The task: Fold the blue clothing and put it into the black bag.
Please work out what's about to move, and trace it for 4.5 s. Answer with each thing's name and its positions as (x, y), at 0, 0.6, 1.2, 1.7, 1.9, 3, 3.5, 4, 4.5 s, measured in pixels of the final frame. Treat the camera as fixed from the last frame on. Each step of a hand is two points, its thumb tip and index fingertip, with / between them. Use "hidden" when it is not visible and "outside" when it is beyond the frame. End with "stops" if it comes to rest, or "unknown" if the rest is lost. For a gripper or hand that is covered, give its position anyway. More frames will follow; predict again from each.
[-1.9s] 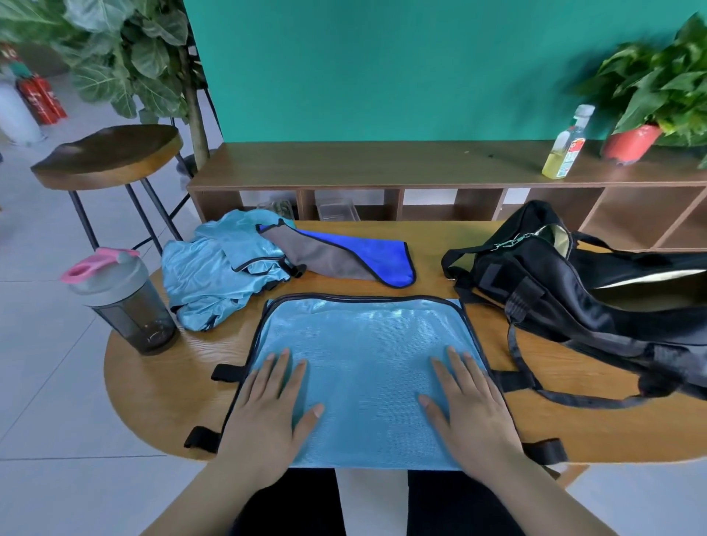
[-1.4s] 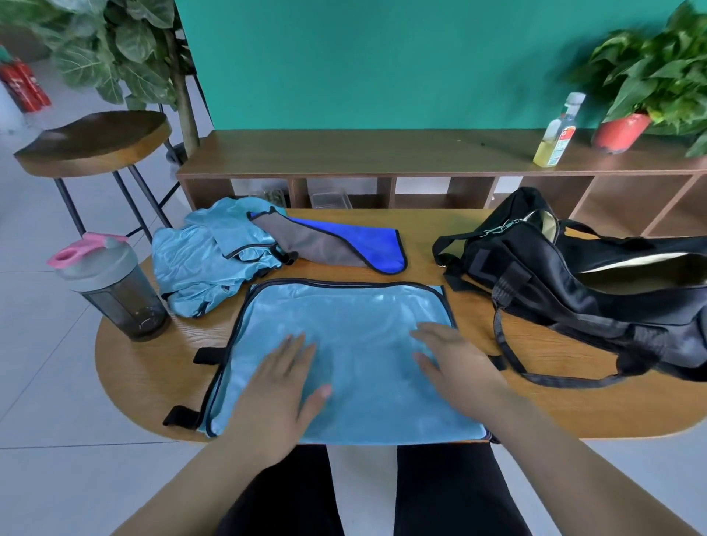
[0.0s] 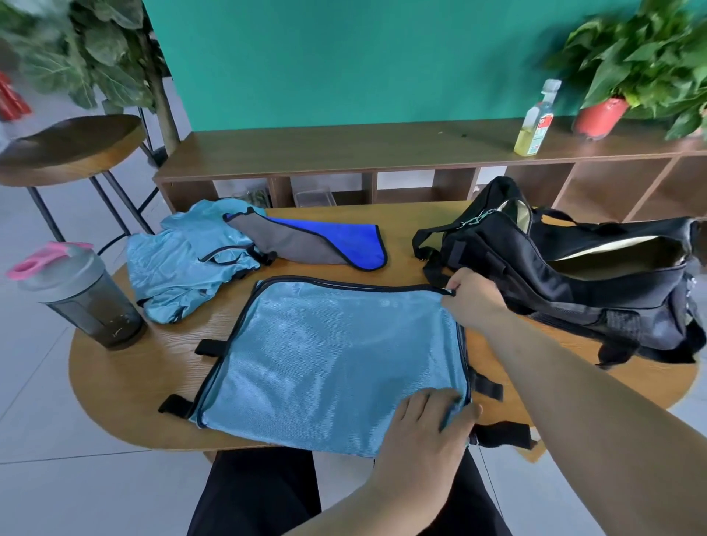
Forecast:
light blue vest with black trim: (337, 365) (295, 361) (279, 374) (306, 381) (321, 380) (324, 380) (324, 382) (325, 371) (329, 367)
left hand: (456, 441)/(478, 411) (331, 368)/(332, 356) (200, 389)/(190, 385) (236, 343)/(220, 334) (254, 329)/(242, 316) (294, 366)/(299, 349) (304, 371)/(289, 330) (314, 376)/(290, 325) (313, 371)/(283, 320)
right hand: (447, 297)/(451, 288) (392, 249)/(394, 243) (303, 278)/(296, 267) (350, 346)/(366, 322) (383, 336)/(398, 321) (334, 358)/(304, 346) (312, 339)/(308, 312) (342, 351)/(349, 316) (366, 345)/(377, 310)

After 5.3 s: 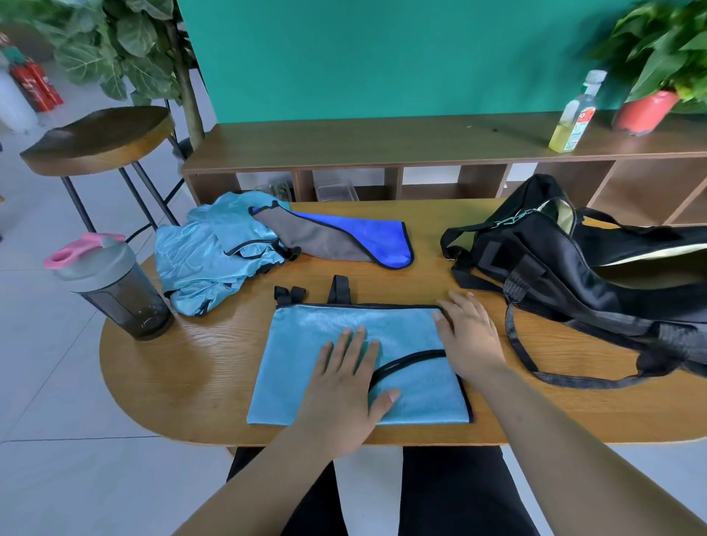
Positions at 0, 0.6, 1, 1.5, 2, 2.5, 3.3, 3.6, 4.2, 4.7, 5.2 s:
light blue vest with black trim: (362, 362) (354, 362) (359, 369) (346, 367) (317, 366) (311, 364) (323, 380) (317, 377) (308, 370) (321, 358) (335, 360)
left hand: (396, 387)/(376, 336) (433, 442)/(411, 362) (430, 458)/(416, 391) (405, 391)/(410, 345) (279, 357)/(299, 347) (278, 393)/(275, 363) (285, 359)/(293, 323) (285, 365)/(291, 323) (272, 351)/(283, 314) (300, 343)/(303, 318) (325, 354)/(311, 318)
right hand: (438, 312)/(441, 298) (424, 337)/(431, 326) (432, 338)/(443, 324) (421, 310)/(427, 303) (315, 282)/(325, 282) (322, 345)/(321, 323) (297, 321)/(319, 312) (316, 316)/(320, 309) (317, 336)/(296, 316) (341, 350)/(331, 317) (346, 342)/(338, 312)

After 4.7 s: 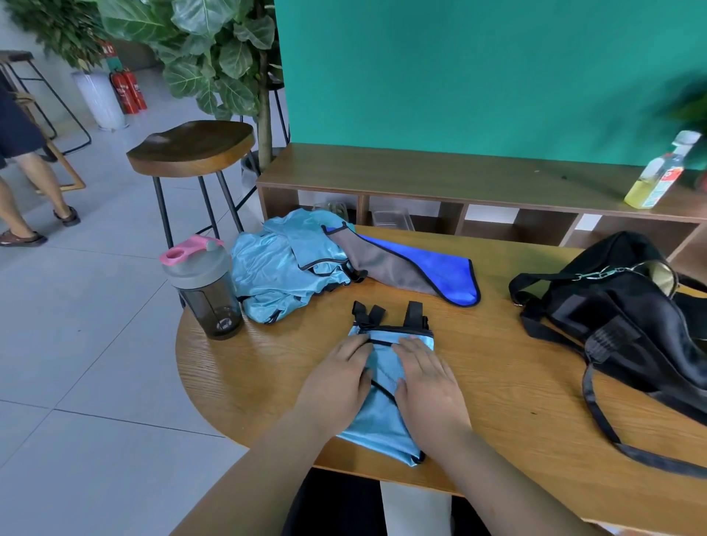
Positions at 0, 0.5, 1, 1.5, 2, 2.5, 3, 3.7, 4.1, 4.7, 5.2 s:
light blue vest with black trim: (384, 387) (401, 392) (426, 402) (415, 395) (420, 392) (423, 387) (428, 393) (427, 374) (428, 373) (424, 369) (429, 374)
left hand: (367, 369)/(370, 344) (395, 385)/(378, 344) (420, 387)/(419, 351) (396, 393)/(392, 348) (406, 445)/(405, 381) (408, 447)/(413, 399) (404, 420)/(416, 402) (388, 371)/(388, 383) (400, 359)/(399, 332) (386, 349)/(393, 335) (417, 372)/(404, 332)
right hand: (405, 382)/(398, 347) (413, 376)/(406, 343) (435, 401)/(430, 358) (435, 430)/(433, 375) (438, 459)/(439, 433) (467, 422)/(457, 418) (456, 468)/(455, 423) (457, 348)/(459, 351) (453, 348)/(459, 343) (450, 344)/(462, 341) (454, 349)/(463, 339)

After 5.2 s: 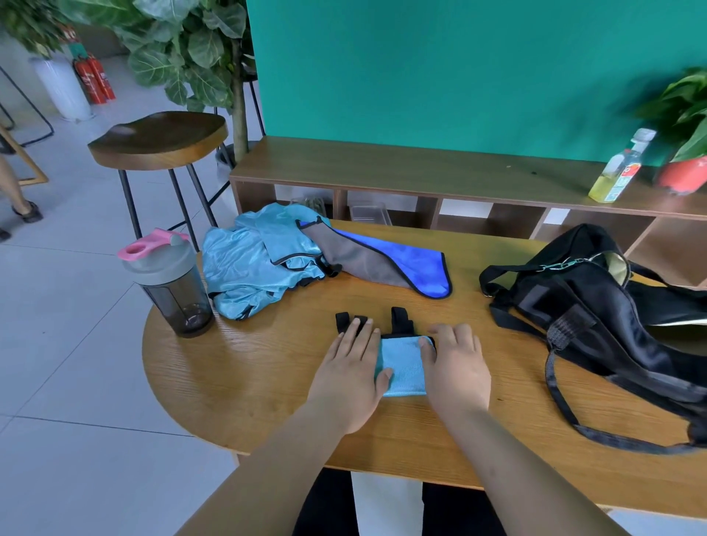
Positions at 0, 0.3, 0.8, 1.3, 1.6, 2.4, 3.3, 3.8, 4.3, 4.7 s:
light blue vest with black trim: (400, 365) (386, 364) (391, 373) (409, 391) (411, 394) (428, 411) (639, 357) outside outside (700, 375)
black duffel bag: (613, 318) (613, 318) (613, 318) (613, 318) (613, 318) (613, 318) (613, 318) (590, 311) (575, 342) (567, 346)
left hand: (388, 363)/(376, 325) (378, 358)/(371, 323) (382, 364)/(370, 325) (372, 373)/(370, 362) (368, 379)/(349, 369) (423, 367)/(408, 369) (621, 293)/(601, 292) (616, 342)/(586, 329) (583, 302)/(607, 306) (595, 279)/(643, 222)
right hand: (424, 339)/(433, 330) (394, 357)/(393, 325) (402, 373)/(409, 336) (415, 361)/(415, 337) (421, 367)/(421, 352) (444, 391)/(451, 384) (671, 331)/(653, 326) outside outside (701, 330)/outside

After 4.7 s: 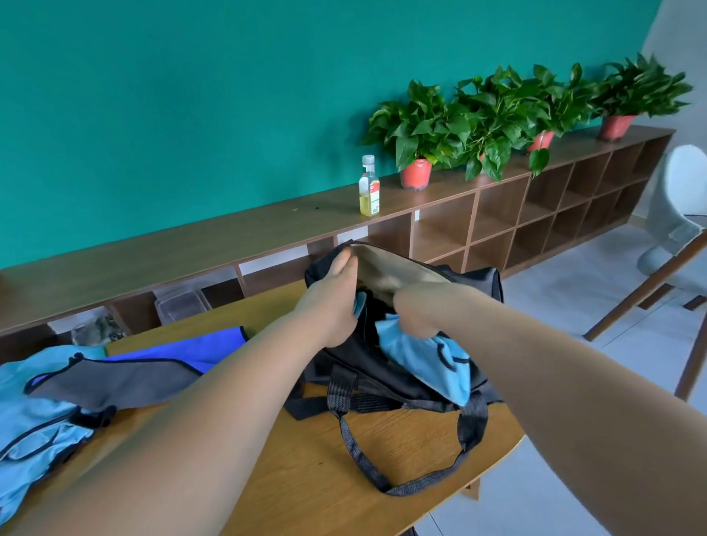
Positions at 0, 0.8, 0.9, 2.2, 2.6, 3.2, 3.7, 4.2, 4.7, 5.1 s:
light blue vest with black trim: (429, 359) (408, 348) (410, 347) (405, 342) stops
light blue vest with black trim: (33, 411) (33, 411) (33, 411) (33, 411) (33, 411) (33, 411) (33, 411) (50, 423) (50, 426) (72, 422)
black duffel bag: (400, 343) (413, 350) (413, 351) (407, 329) (400, 310) stops
blue and gray towel: (144, 370) (144, 370) (144, 370) (144, 370) (144, 370) (144, 370) (144, 370) (192, 348) (208, 345) (208, 345)
left hand: (339, 312)/(350, 250) (351, 303)/(371, 264) (353, 302)/(373, 265) (346, 331)/(344, 285) (251, 401)/(244, 353) (86, 519)/(65, 462) (59, 462)/(19, 426) (54, 490)/(48, 460) (53, 478)/(57, 472) (102, 470)/(54, 446)
right hand: (422, 317)/(425, 324) (421, 324)/(419, 330) (422, 322)/(426, 331) (383, 310)/(379, 291) (294, 353)/(273, 314) (140, 468)/(126, 425) (113, 434)/(139, 385) (150, 403)/(161, 362) (99, 471)/(65, 433) (137, 452)/(120, 437)

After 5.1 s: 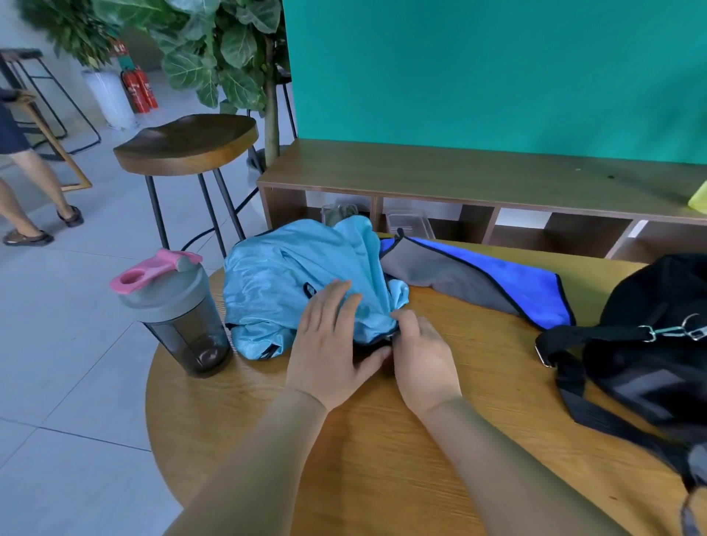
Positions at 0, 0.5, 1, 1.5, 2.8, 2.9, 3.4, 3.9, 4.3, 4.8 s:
light blue vest with black trim: (331, 282) (363, 337) (425, 384) (448, 381) (491, 345) (468, 327) (456, 397) (456, 402) (478, 409) (478, 408)
left hand: (385, 343)/(355, 299) (406, 441)/(376, 393) (427, 474)/(409, 456) (431, 491)/(405, 449) (297, 143)/(316, 138) (357, 115)/(357, 135) (429, 512)/(427, 443) (350, 436)/(360, 437) (352, 433)/(352, 413) (418, 515)/(406, 462)
right hand: (402, 343)/(396, 321) (488, 425)/(468, 393) (471, 474)/(457, 429) (467, 475)/(462, 443) (704, 240)/outside (653, 241)/(649, 244) (475, 516)/(470, 441) (593, 463)/(611, 426) (658, 515)/(697, 460) (472, 501)/(475, 485)

